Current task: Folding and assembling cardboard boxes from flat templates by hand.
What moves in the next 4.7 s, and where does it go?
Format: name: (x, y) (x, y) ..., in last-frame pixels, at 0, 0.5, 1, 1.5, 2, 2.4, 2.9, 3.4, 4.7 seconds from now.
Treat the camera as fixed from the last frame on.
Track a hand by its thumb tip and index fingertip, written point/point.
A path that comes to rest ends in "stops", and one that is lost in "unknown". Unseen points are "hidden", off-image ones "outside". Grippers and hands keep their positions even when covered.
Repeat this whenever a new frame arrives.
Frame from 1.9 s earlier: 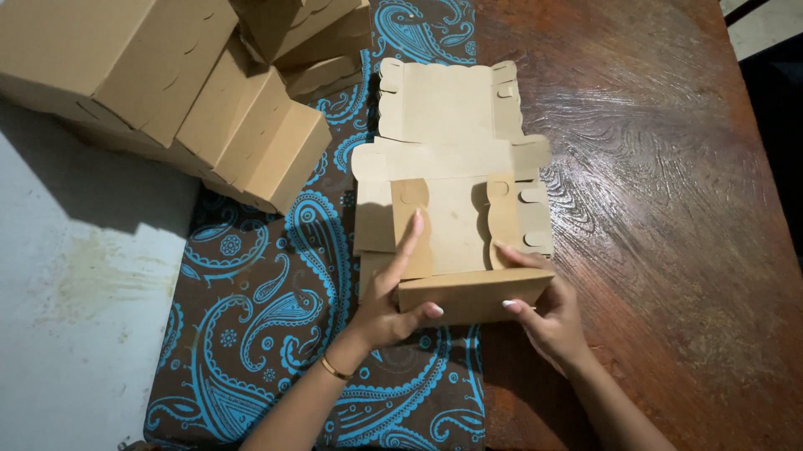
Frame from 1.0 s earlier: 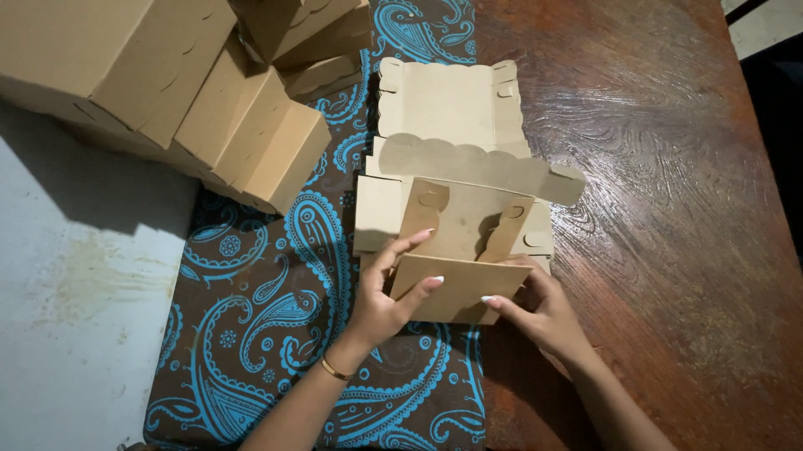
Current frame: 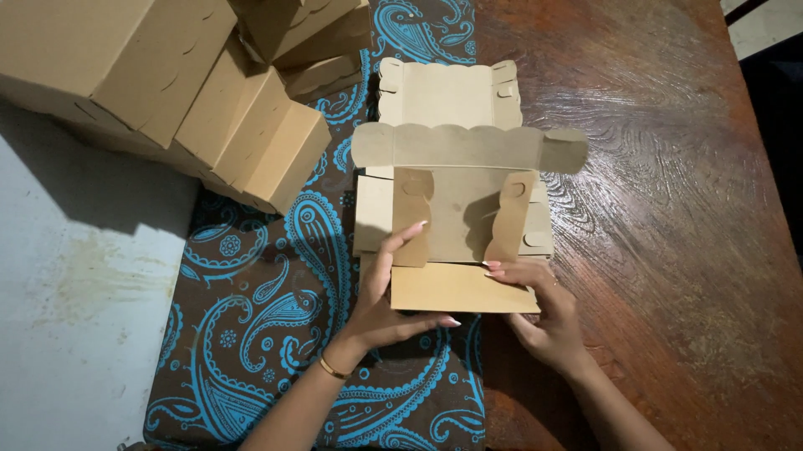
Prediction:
brown cardboard box template: (464, 236) (466, 236) (470, 233) (483, 233) (484, 238) (473, 245) (460, 270) (464, 295) (458, 307)
left hand: (449, 325)/(415, 224) (440, 331)/(409, 211) (411, 270)/(409, 211) (418, 281)/(428, 223) (447, 290)/(430, 222) (438, 280)/(427, 228) (431, 277)/(378, 198) (437, 297)/(412, 209) (405, 251)/(389, 222)
right hand: (499, 299)/(495, 278) (495, 304)/(499, 291) (515, 306)/(518, 291) (526, 284)/(531, 268) (527, 283)/(549, 256) (518, 278)/(537, 254) (500, 296)/(519, 235) (494, 319)/(518, 224) (490, 312)/(501, 248)

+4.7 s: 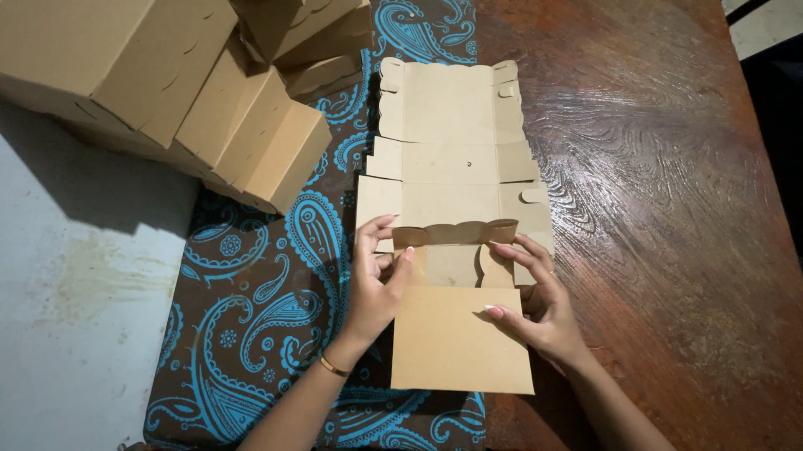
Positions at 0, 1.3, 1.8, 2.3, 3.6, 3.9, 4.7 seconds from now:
left hand: (405, 252)/(389, 222) (418, 252)/(430, 250) (419, 262)/(411, 230) (426, 253)/(434, 243) (419, 265)/(426, 270) (420, 260)/(427, 282) (421, 262)/(428, 287)
right hand: (490, 312)/(501, 249) (490, 290)/(507, 251) (514, 275)/(511, 255) (520, 271)/(534, 240) (528, 260)/(505, 278) (527, 271)/(504, 262) (526, 265)/(503, 283)

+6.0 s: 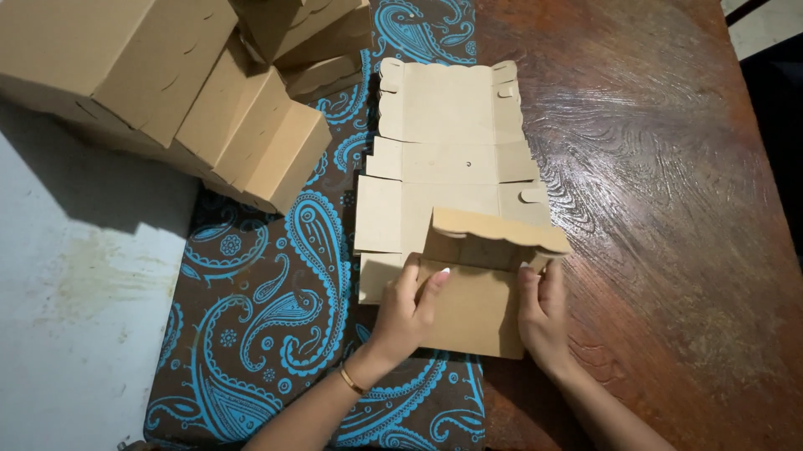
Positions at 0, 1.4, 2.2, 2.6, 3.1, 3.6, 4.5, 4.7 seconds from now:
brown cardboard box template: (481, 282) (462, 245) (458, 276) (468, 239) (459, 241) (457, 243) (482, 262) (482, 262)
left hand: (439, 278)/(432, 277) (452, 271)/(422, 234) (431, 255)/(381, 197) (435, 198)/(377, 137) (460, 126)/(453, 112) (432, 118)/(435, 109) (506, 156)/(502, 155) (507, 159)/(503, 158)
right hand: (533, 271)/(529, 256) (492, 283)/(497, 267) (525, 266)/(529, 209) (495, 172)/(539, 116) (471, 195)/(484, 133) (479, 184)/(491, 139) (541, 141)/(543, 144) (541, 142)/(544, 146)

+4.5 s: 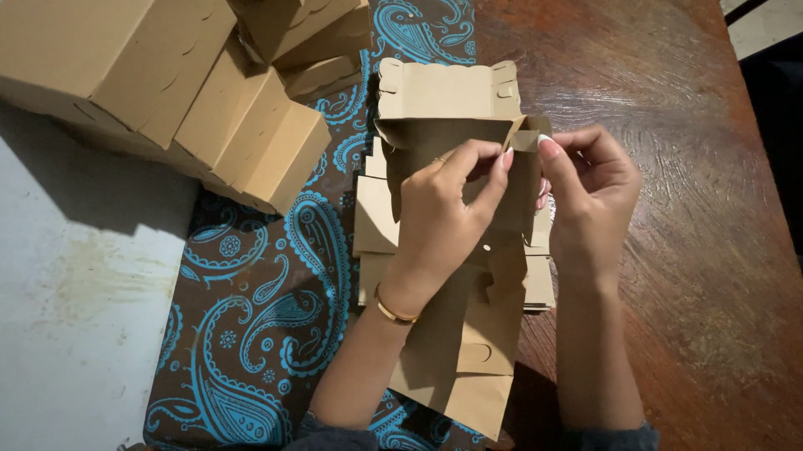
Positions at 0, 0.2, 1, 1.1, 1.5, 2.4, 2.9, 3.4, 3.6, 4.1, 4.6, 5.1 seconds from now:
brown cardboard box template: (483, 263) (483, 263) (483, 264) (487, 264) (496, 232) (494, 245) (494, 249) (508, 252) (511, 252) (499, 258) stops
left hand: (507, 157)/(503, 156) (508, 160)/(504, 159) (499, 175)/(505, 161) (504, 183)/(512, 160) (481, 144)/(482, 132) (496, 155)/(478, 129) (468, 140)/(459, 157) (461, 134)/(447, 173) (461, 135)/(457, 166) (492, 147)/(478, 166) (494, 153)/(480, 174) (505, 160)/(486, 172)
right hand: (542, 142)/(544, 145) (542, 143)/(545, 147) (528, 147)/(546, 128) (529, 145)/(553, 127) (584, 125)/(613, 120) (527, 145)/(528, 132) (545, 139)/(545, 129) (545, 142)/(548, 128) (542, 144)/(545, 129) (509, 155)/(517, 126) (515, 164)/(519, 141) (515, 164)/(527, 146)

